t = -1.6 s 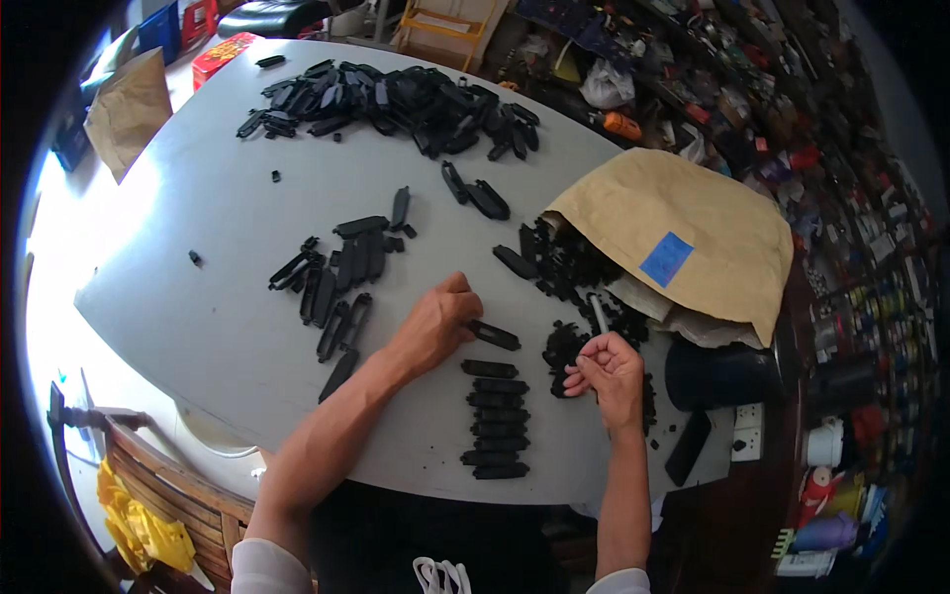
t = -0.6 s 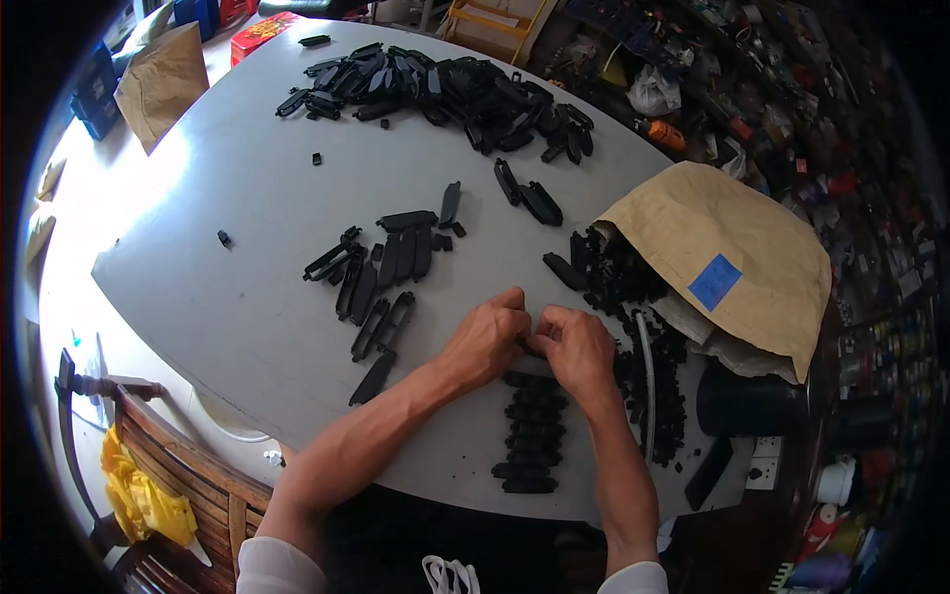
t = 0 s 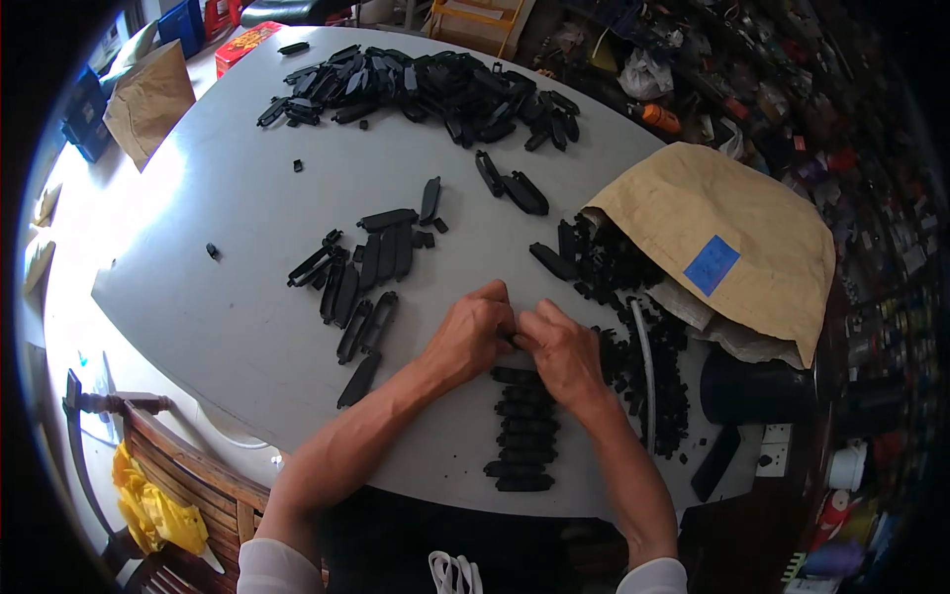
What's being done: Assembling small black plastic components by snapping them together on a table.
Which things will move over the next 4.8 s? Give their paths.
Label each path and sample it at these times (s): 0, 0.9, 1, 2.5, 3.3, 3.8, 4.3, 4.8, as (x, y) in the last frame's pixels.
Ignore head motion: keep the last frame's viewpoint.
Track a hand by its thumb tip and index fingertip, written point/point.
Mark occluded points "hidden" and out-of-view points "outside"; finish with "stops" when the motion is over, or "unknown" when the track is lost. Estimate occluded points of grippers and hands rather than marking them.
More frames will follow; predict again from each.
black oblong plastic shell: (514, 339) (516, 338) (516, 338) (526, 361) stops
black oblong plastic shell: (552, 261) (552, 261) (552, 261) (554, 260) (523, 284) (527, 304) stops
left hand: (501, 347)/(505, 331) (506, 344)/(509, 330) (507, 344)/(509, 330) (530, 269)/(547, 252) (511, 289)/(518, 273) (504, 310)/(517, 290) (511, 314)/(515, 296) (513, 315)/(513, 297)
right hand: (525, 334)/(533, 329) (526, 332)/(538, 332) (526, 333)/(537, 331) (586, 383)/(604, 382) (614, 376)/(621, 372) (613, 351)/(616, 337) (552, 305)/(554, 287) (539, 307)/(544, 292)

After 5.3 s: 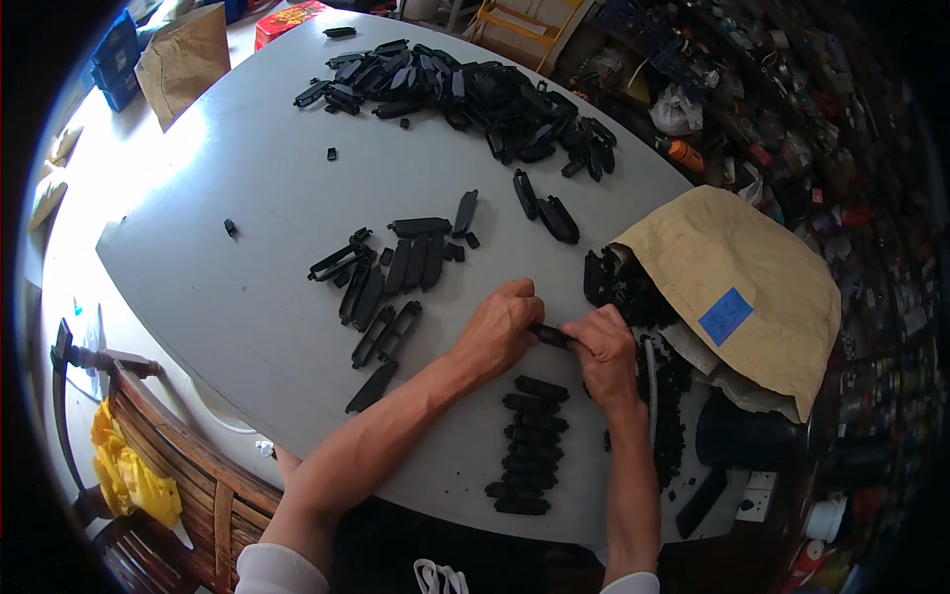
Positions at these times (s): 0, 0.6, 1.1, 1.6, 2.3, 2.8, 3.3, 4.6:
right hand: (576, 336)/(572, 327) (567, 338)/(573, 334) (652, 409)/(651, 407) (621, 427)/(628, 425) (617, 429)/(622, 427) (637, 426)/(630, 417) (608, 443)/(615, 428) (548, 332)/(556, 331)

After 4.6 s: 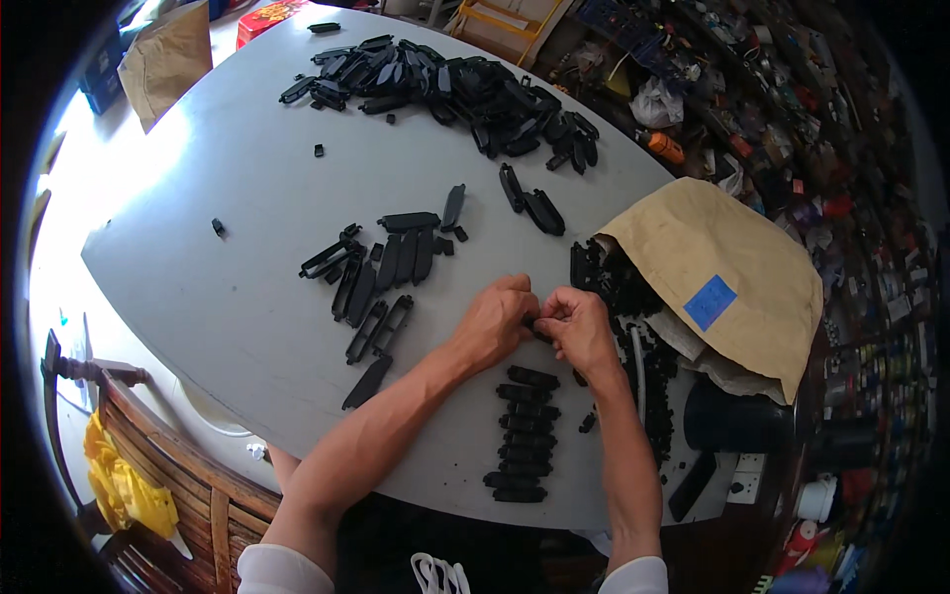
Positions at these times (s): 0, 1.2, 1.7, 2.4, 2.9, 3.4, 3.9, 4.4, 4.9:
black oblong plastic shell: (537, 327) (534, 328) (533, 356) stops
black oblong plastic shell: (577, 266) (577, 266) (577, 266) (550, 261) (549, 299) (534, 297) (541, 311) stops
left hand: (526, 337)/(526, 319) (523, 339)/(529, 320) (492, 348)/(508, 331) (531, 273)/(539, 256) (516, 291)/(533, 275) (511, 305)/(521, 285) (515, 314)/(526, 295) stops
right hand: (536, 322)/(545, 321) (540, 325)/(560, 315) (576, 321)/(581, 328) (591, 287)/(604, 282) (559, 303)/(566, 290) (546, 300)/(548, 288) (547, 305)/(555, 305) (589, 317)/(589, 312) (619, 416)/(623, 413)

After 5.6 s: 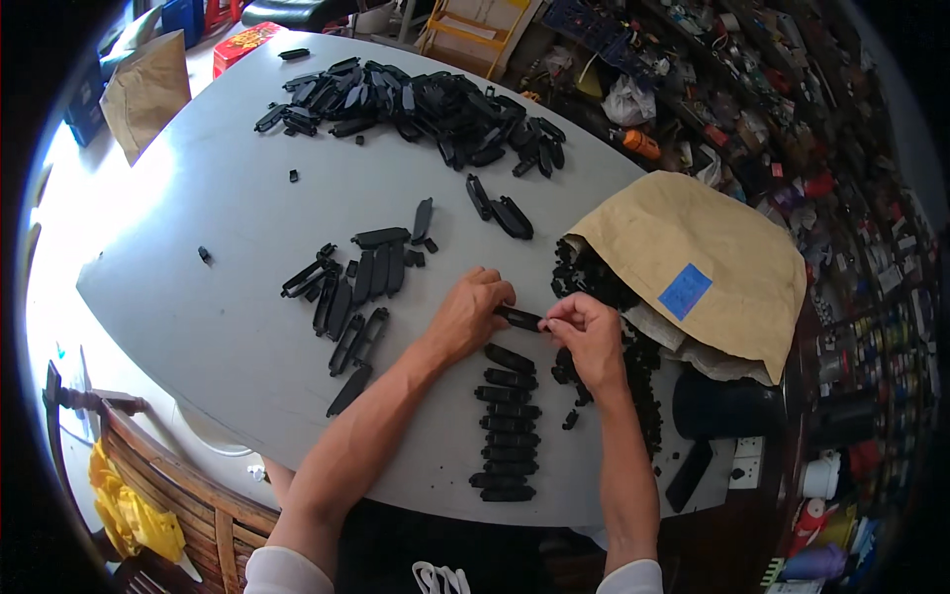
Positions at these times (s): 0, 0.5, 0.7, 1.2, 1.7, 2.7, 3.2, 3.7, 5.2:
light grey rod: (625, 370) (625, 370) (625, 370) (625, 370) (625, 370) (625, 370) (625, 370) (625, 370) (632, 395)
black oblong plastic shell: (511, 379) (511, 379) (511, 379) (511, 379) (511, 379) (511, 379) (503, 386) (492, 392) (457, 448)
black oblong plastic shell: (509, 358) (509, 358) (509, 358) (509, 358) (509, 358) (509, 358) (506, 372) (505, 385) (475, 445)
black oblong plastic shell: (520, 318) (512, 315) (511, 314) (515, 315) (520, 321) (520, 330) (508, 351) (516, 363) (479, 430)
black oblong plastic shell: (502, 395) (502, 395) (502, 395) (502, 395) (502, 395) (502, 395) (502, 397) (482, 401) (435, 422)
black oblong plastic shell: (514, 410) (514, 410) (514, 410) (514, 410) (514, 410) (514, 410) (504, 408) (471, 407) (412, 424)
black oblong plastic shell: (506, 425) (506, 425) (506, 425) (506, 425) (506, 425) (506, 425) (500, 421) (461, 419) (397, 413)
black oblong plastic shell: (512, 440) (512, 440) (512, 440) (512, 440) (512, 440) (512, 440) (506, 435) (450, 427) (380, 414)
black oblong plastic shell: (508, 453) (508, 453) (508, 453) (508, 453) (508, 453) (508, 453) (503, 446) (441, 433) (363, 402)
black oblong plastic shell: (511, 468) (511, 468) (511, 468) (511, 468) (511, 468) (511, 468) (512, 461) (433, 441) (347, 402)
black oblong plastic shell: (497, 480) (497, 480) (497, 480) (497, 480) (497, 480) (497, 480) (459, 463) (421, 445) (334, 392)
black oblong plastic shell: (508, 493) (508, 493) (508, 493) (508, 493) (508, 493) (508, 493) (511, 487) (424, 471) (312, 399)
left hand: (502, 326)/(507, 306) (502, 328)/(504, 307) (503, 327)/(504, 307) (504, 326)/(502, 308) (500, 328)/(501, 310) (481, 401)/(506, 368) (483, 487)/(502, 473) (390, 458)/(428, 458) (468, 445)/(465, 442)
right hand: (555, 318)/(550, 314) (523, 303)/(525, 303) (517, 301)/(519, 306) (516, 310)/(532, 305) (557, 310)/(564, 311) (521, 342)/(519, 313) (521, 363)/(516, 328) (511, 376)/(524, 357) (619, 420)/(626, 418)

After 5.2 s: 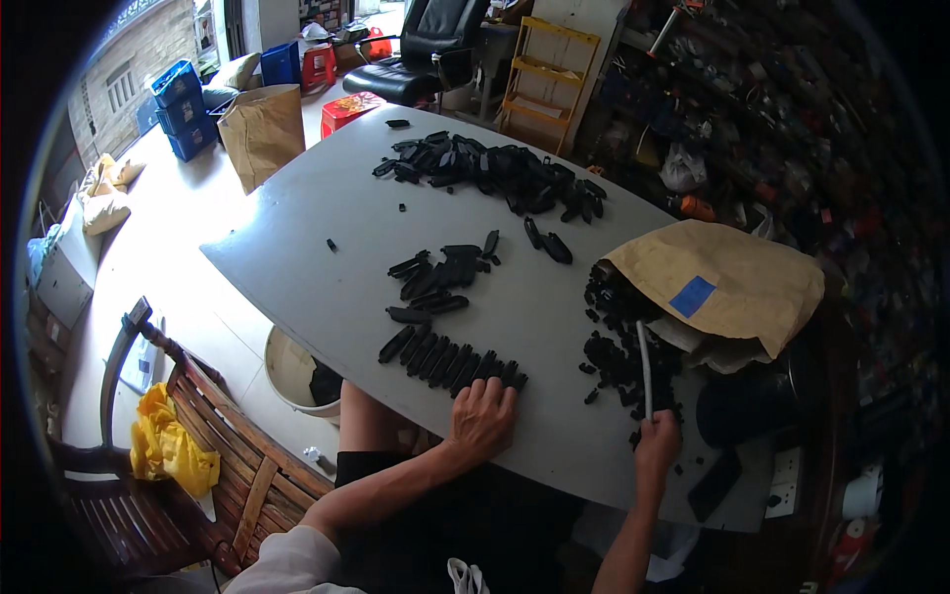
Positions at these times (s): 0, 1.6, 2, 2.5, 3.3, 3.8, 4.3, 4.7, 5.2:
light grey rod: (647, 377) (588, 418) (602, 407) (554, 415) (576, 400) (543, 408) (567, 384) (575, 385) (543, 392)
black oblong plastic shell: (494, 373) (494, 373) (494, 373) (494, 373) (494, 373) (508, 389) (511, 391) (519, 394) (531, 415)
black oblong plastic shell: (508, 374) (508, 374) (508, 374) (526, 401) (552, 417) stops
black oblong plastic shell: (517, 385) (548, 419) (564, 421) (575, 423) stops
black oblong plastic shell: (484, 367) (484, 367) (484, 367) (484, 367) (484, 367) (484, 367) (484, 367) (484, 367) (501, 381)
left hand: (508, 411)/(505, 403) (530, 436)/(532, 427) (545, 438)/(545, 429) (513, 417)/(516, 407) (539, 433)/(539, 419) (502, 410)/(505, 402) (501, 413)/(506, 404) (512, 422)/(517, 409) (493, 402)/(498, 387)
right hand: (647, 421)/(654, 421) (591, 469)/(595, 474) (609, 463)/(610, 466) (574, 465)/(578, 470) (589, 457)/(592, 462) (562, 459)/(567, 465) (569, 453)/(572, 455) (583, 447)/(585, 450) (561, 445)/(567, 453)

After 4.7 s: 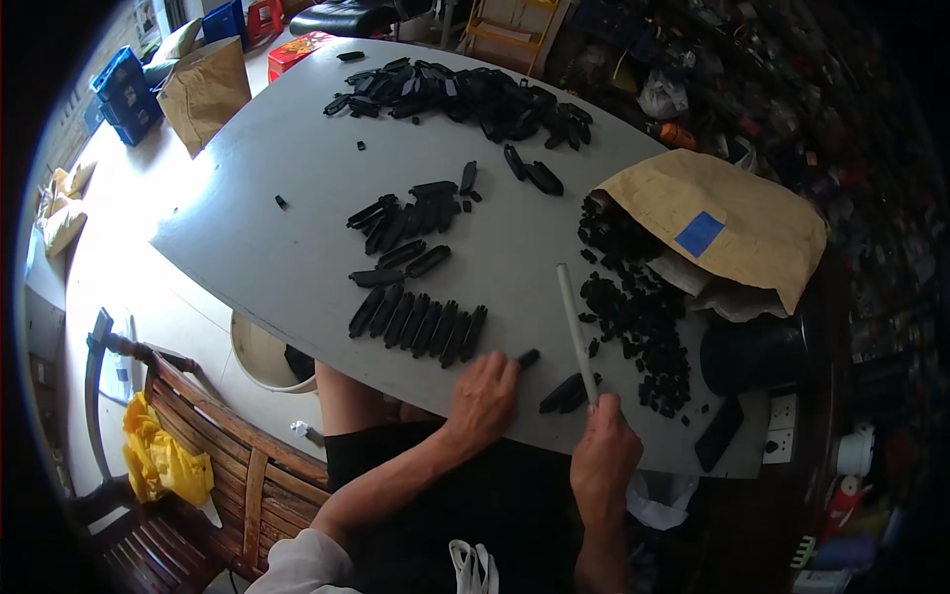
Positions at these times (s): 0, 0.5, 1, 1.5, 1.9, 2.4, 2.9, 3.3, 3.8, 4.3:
light grey rod: (579, 342) (542, 351) (531, 358) (561, 342) (523, 356) (536, 332) (585, 326) (590, 331) (603, 366) (603, 366)
black oblong plastic shell: (521, 364) (540, 392) stops
black oblong plastic shell: (473, 333) (494, 342) (506, 356) (530, 364) stops
black oblong plastic shell: (456, 339) (456, 339) (456, 339) (456, 339) (493, 349) (497, 344) (493, 339) (501, 336) hidden hidden
left hand: (509, 384)/(513, 369) (485, 363)/(490, 347) (496, 367)/(497, 360) (511, 374)/(505, 356) (483, 360)/(481, 354) (494, 360)/(491, 354) (491, 354)/(488, 336) (506, 358)/(511, 350) (509, 349)/(513, 341) (512, 330)/(511, 316)
right hand: (591, 409)/(593, 412) (566, 408)/(572, 415) (562, 409)/(566, 412) (580, 404)/(583, 409) (552, 409)/(558, 416) (565, 399)/(564, 395) (602, 380)/(605, 386) (610, 364)/(619, 361) (548, 346)/(552, 333) (533, 318)/(536, 317)

